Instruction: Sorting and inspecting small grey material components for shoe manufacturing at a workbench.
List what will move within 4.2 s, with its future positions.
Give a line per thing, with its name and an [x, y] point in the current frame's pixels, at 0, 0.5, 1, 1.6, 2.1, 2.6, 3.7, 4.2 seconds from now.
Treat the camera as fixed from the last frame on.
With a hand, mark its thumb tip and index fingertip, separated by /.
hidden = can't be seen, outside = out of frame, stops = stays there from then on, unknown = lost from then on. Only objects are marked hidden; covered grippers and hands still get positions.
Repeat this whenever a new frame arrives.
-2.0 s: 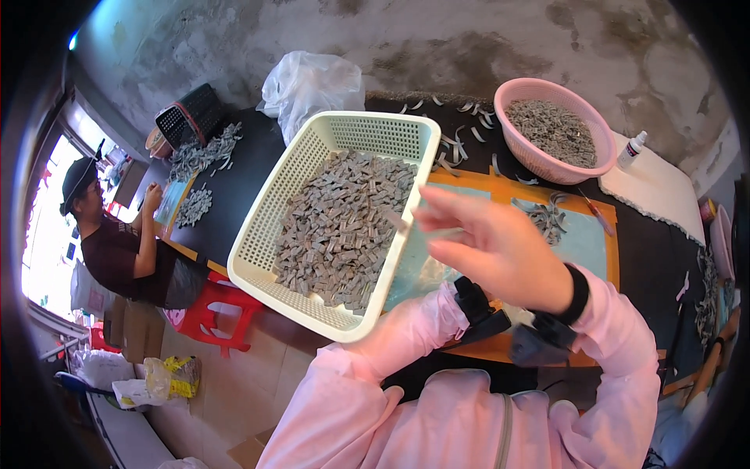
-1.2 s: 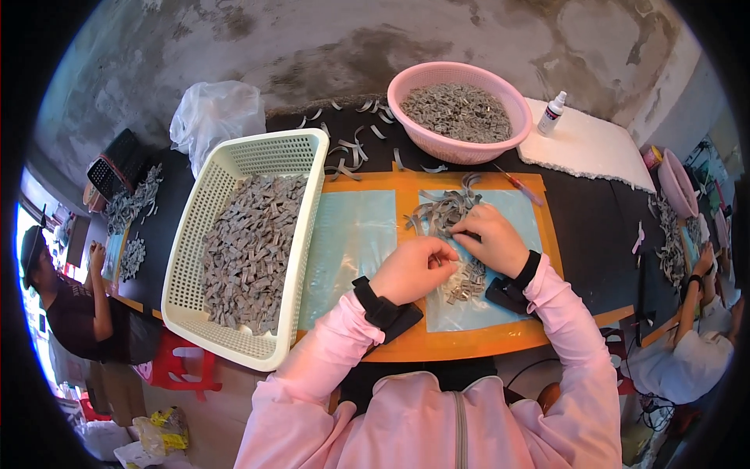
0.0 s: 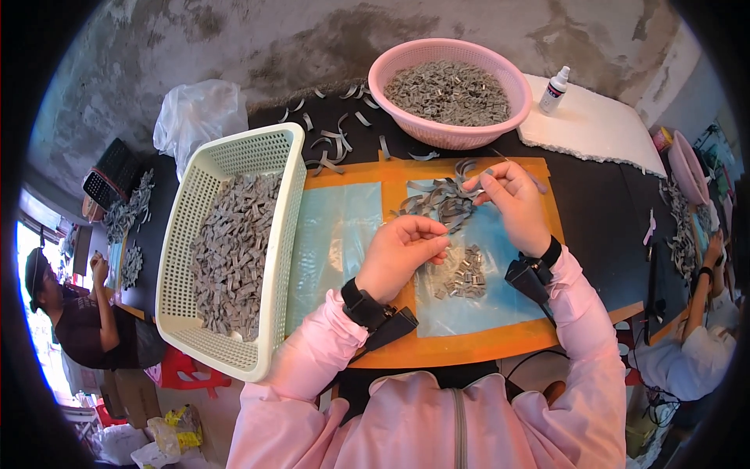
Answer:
grey fabric strip: [473, 192] [450, 237] [455, 243] [461, 253] [465, 270] [465, 239] [452, 244] [456, 248]
small metal buckle: [449, 236] [446, 240] [452, 244] [457, 253] [466, 270] [442, 237] [450, 242] [456, 248]
left hand: [443, 242]/[443, 232] [441, 247]/[441, 233] [442, 244]/[451, 243] [448, 266]/[446, 242] [454, 283]/[455, 265] [433, 244]/[436, 231] [442, 252]/[442, 239] [446, 259]/[445, 242]
right hand: [485, 178]/[482, 176] [458, 241]/[455, 241] [462, 252]/[462, 240] [471, 252]/[462, 250] [472, 269]/[465, 271] [473, 241]/[467, 241] [457, 248]/[455, 252] [469, 245]/[461, 253]

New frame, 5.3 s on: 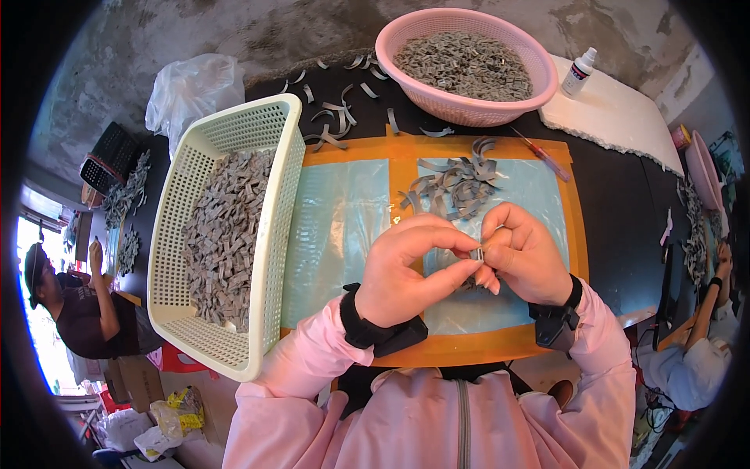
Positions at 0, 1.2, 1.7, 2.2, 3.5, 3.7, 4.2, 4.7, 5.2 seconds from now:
grey fabric strip: [478, 253] [482, 262] [481, 260] [470, 251] [471, 244] [478, 256] [481, 267] [479, 265] [474, 274]
small metal buckle: [479, 253] [482, 262] [482, 262] hidden [466, 242] [476, 259] [480, 267] [478, 274] [474, 276]
left hand: [468, 266]/[470, 247] [471, 276]/[476, 254] [467, 273]/[473, 253] [460, 261]/[465, 245] [456, 246]/[463, 238] [461, 256]/[472, 252] [471, 276]/[480, 268] [470, 286]/[477, 273] [467, 290]/[465, 275]
right hand: [490, 247]/[484, 237] [493, 260]/[487, 261] [486, 263]/[484, 260] [479, 248]/[478, 247] [492, 241]/[478, 248] [492, 242]/[474, 235] [493, 250]/[486, 251] [487, 258]/[485, 266] [484, 280]/[483, 277]

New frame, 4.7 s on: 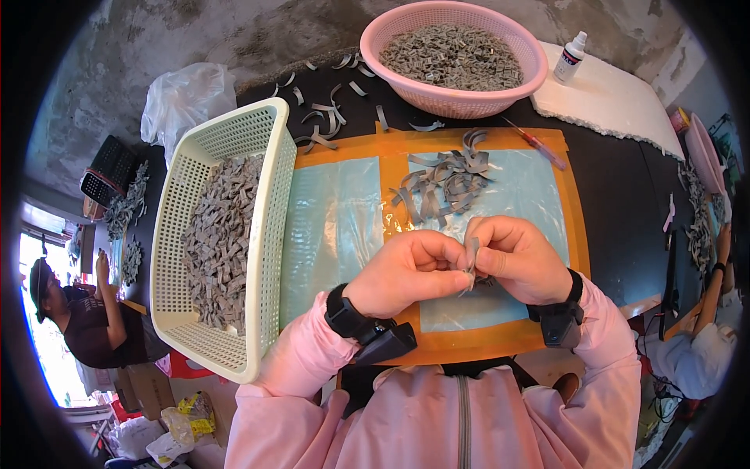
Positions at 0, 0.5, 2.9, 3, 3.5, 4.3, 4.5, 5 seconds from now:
grey fabric strip: [471, 260] [467, 269] [465, 249] [464, 250] [468, 244] [460, 242] [469, 245] [469, 240]
small metal buckle: [471, 270] [467, 272] [465, 249] [464, 250] [468, 244] hidden hidden hidden
left hand: [463, 282]/[470, 268] [461, 286]/[459, 270] [454, 249]/[461, 248] [454, 251]/[462, 250] [455, 246]/[453, 235] [450, 249]/[453, 242] stops
right hand: [479, 253]/[477, 261] [477, 275]/[476, 273] [476, 245]/[467, 234] [473, 247]/[468, 238] [474, 245]/[472, 237] [464, 257]/[464, 237] [466, 256]/[469, 239] [472, 252]/[477, 236]

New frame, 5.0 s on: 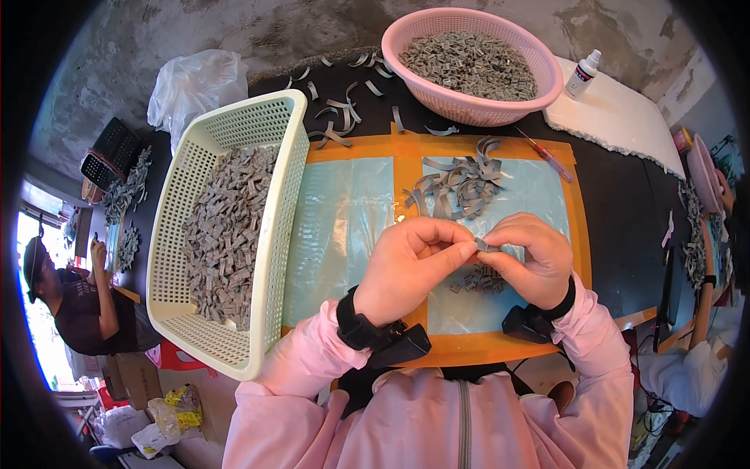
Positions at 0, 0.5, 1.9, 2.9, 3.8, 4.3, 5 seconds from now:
bunch of curved grey strips: [336, 120] [336, 120] [336, 120] [343, 122] [375, 137] [371, 138] hidden
left hand: [467, 250]/[470, 249] [469, 240]/[473, 230] [453, 205]/[464, 215] [396, 187]/[408, 181] [407, 195]/[408, 181] [404, 197]/[410, 188] [404, 204]/[414, 194]
right hand: [484, 257]/[491, 241] [487, 256]/[494, 238] [395, 304]/[374, 284] [369, 149]/[360, 117] [407, 134]/[401, 127] [393, 130]/[387, 125] [359, 84]/[371, 71]

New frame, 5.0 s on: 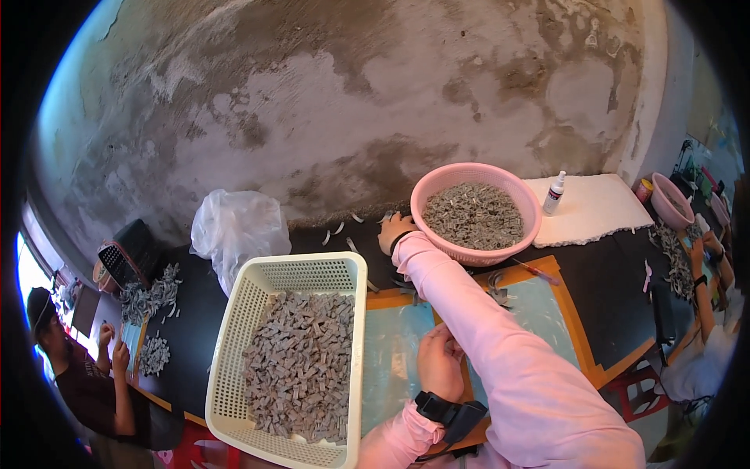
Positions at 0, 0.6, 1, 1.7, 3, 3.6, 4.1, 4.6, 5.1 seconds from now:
small bunch of grey strips: [388, 219] [388, 266] [407, 284] hidden hidden hidden hidden hidden hidden
few curved grey strips: [340, 227] [340, 227] [340, 227] [340, 227] [331, 231] [332, 247] [386, 291] [436, 310] hidden
left hand: [442, 332]/[447, 323] [443, 328]/[445, 320] [443, 329]/[447, 323] [446, 328]/[445, 321] [456, 334]/[458, 325] [457, 333]/[460, 326] [455, 330]/[455, 322] [441, 328]/[438, 320] [426, 321]/[416, 304]
right hand: [382, 235]/[389, 222] [394, 304]/[392, 274] [418, 289]/[407, 282] [446, 298]/[433, 281] [349, 236]/[348, 234] [337, 261]/[334, 249] [397, 290]/[392, 289] [459, 334]/[446, 312] [473, 314]/[462, 297]

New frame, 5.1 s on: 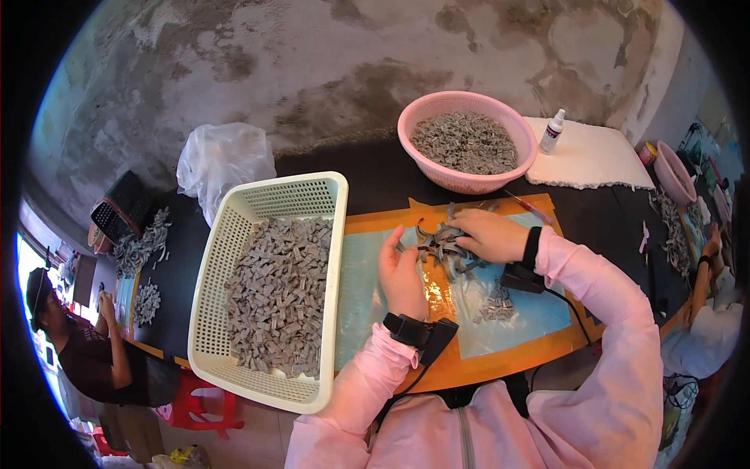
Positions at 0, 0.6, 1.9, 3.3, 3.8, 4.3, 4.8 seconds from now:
grey fabric strip: hidden hidden [458, 257] [494, 290] [491, 283] [497, 280] [498, 292]
small metal buckle: hidden hidden hidden hidden [478, 318] [488, 290] [495, 292]
left hand: [410, 249]/[401, 230] [424, 254]/[421, 237] [455, 271]/[450, 255] [473, 325]/[471, 305] [474, 325]/[473, 317] [478, 300]/[478, 289] [489, 300]/[490, 288]
right hand: [461, 246]/[451, 227] [509, 218]/[521, 214] [484, 265]/[478, 256] [501, 284]/[502, 287] [496, 282]/[492, 284] [508, 273]/[502, 279] [509, 287]/[500, 294]

